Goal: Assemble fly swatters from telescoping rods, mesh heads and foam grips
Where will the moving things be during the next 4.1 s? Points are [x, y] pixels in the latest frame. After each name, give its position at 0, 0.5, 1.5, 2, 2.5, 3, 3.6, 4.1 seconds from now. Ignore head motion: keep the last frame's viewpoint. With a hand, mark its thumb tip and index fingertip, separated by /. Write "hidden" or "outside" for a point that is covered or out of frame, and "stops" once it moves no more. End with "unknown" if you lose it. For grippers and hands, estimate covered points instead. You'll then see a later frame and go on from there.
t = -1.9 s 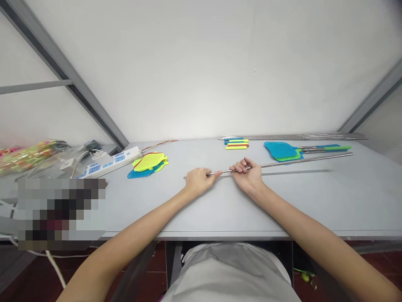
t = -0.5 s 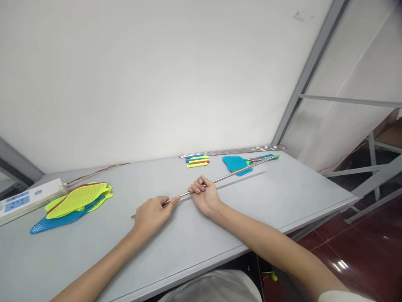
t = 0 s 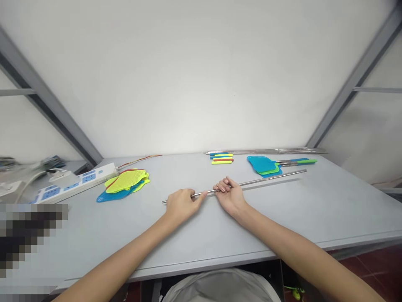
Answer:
left hand: [205, 193]/[192, 206] [206, 193]/[193, 208] [205, 194]/[199, 205] [208, 191]/[197, 204] [208, 190]/[194, 203] [208, 192]/[195, 206] [205, 193]/[196, 206] [204, 194]/[201, 193]
right hand: [225, 177]/[228, 183] [226, 177]/[229, 183] [228, 176]/[230, 184] [226, 177]/[228, 183] [236, 173]/[237, 177] [237, 173]/[240, 179] [235, 173]/[237, 181] [235, 175]/[236, 184]

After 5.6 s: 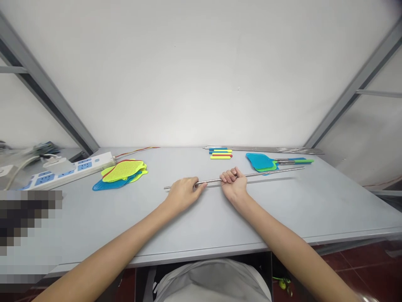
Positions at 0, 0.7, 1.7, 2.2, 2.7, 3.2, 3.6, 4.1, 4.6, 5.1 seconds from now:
silver telescoping metal rod: [236, 177] [240, 176] [240, 180] [240, 180] [240, 181] [241, 177] [242, 175] [245, 174] [244, 174] [241, 176]
left hand: [206, 184]/[199, 190] [198, 184]/[190, 192] [202, 189]/[192, 201] [203, 189]/[193, 203] [203, 188]/[194, 203] [205, 186]/[196, 203] [203, 182]/[196, 194] [197, 174]/[197, 183] [201, 179]/[201, 172] [198, 180]/[196, 183]
right hand: [235, 168]/[236, 175] [241, 167]/[243, 172] [241, 169]/[242, 177] [240, 170]/[242, 179] [239, 171]/[241, 180] [239, 168]/[242, 175] [244, 167]/[245, 173] [248, 166]/[252, 171] [246, 167]/[251, 171] [245, 163]/[240, 161]

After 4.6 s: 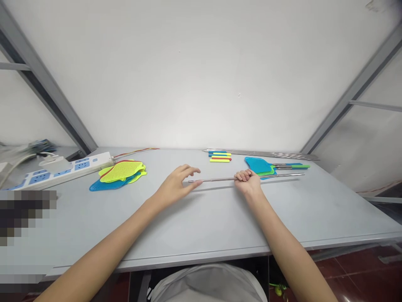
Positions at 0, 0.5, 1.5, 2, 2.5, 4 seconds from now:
left hand: [201, 182]/[202, 175] [198, 183]/[196, 186] [191, 179]/[185, 188] [193, 178]/[186, 188] [196, 181]/[188, 191] [202, 186]/[192, 196]
right hand: [245, 170]/[251, 175] [244, 166]/[239, 164] [247, 166]/[243, 164] [248, 170]/[245, 173] [246, 173]/[248, 181] [240, 175]/[241, 184]

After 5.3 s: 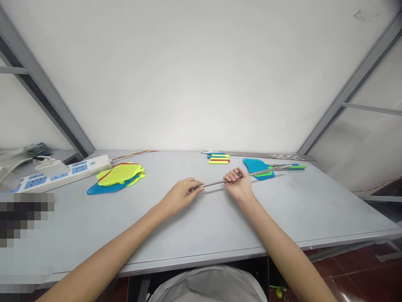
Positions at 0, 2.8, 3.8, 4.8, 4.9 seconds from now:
silver telescoping metal rod: [239, 178] [238, 181] [230, 179] [205, 186] [205, 184]
left hand: [203, 188]/[207, 189] [197, 186]/[199, 190] [193, 190]/[202, 186] [197, 192]/[203, 189] [191, 194]/[201, 190]

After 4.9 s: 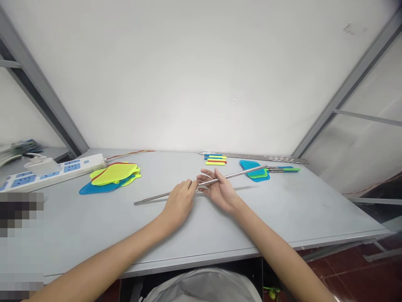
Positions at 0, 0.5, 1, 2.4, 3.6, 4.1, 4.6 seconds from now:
silver telescoping metal rod: [202, 185] [192, 181] [196, 183] [206, 200] [214, 203] stops
left hand: [187, 195]/[197, 190] [195, 183]/[189, 188] [197, 185]/[189, 190] [202, 199]/[186, 205] [203, 201]/[191, 210] [203, 202]/[192, 211] [203, 204]/[193, 211]
right hand: [216, 169]/[205, 171] [235, 168]/[233, 166] [256, 164]/[266, 155] [205, 199]/[207, 207] [204, 200]/[209, 208] stops

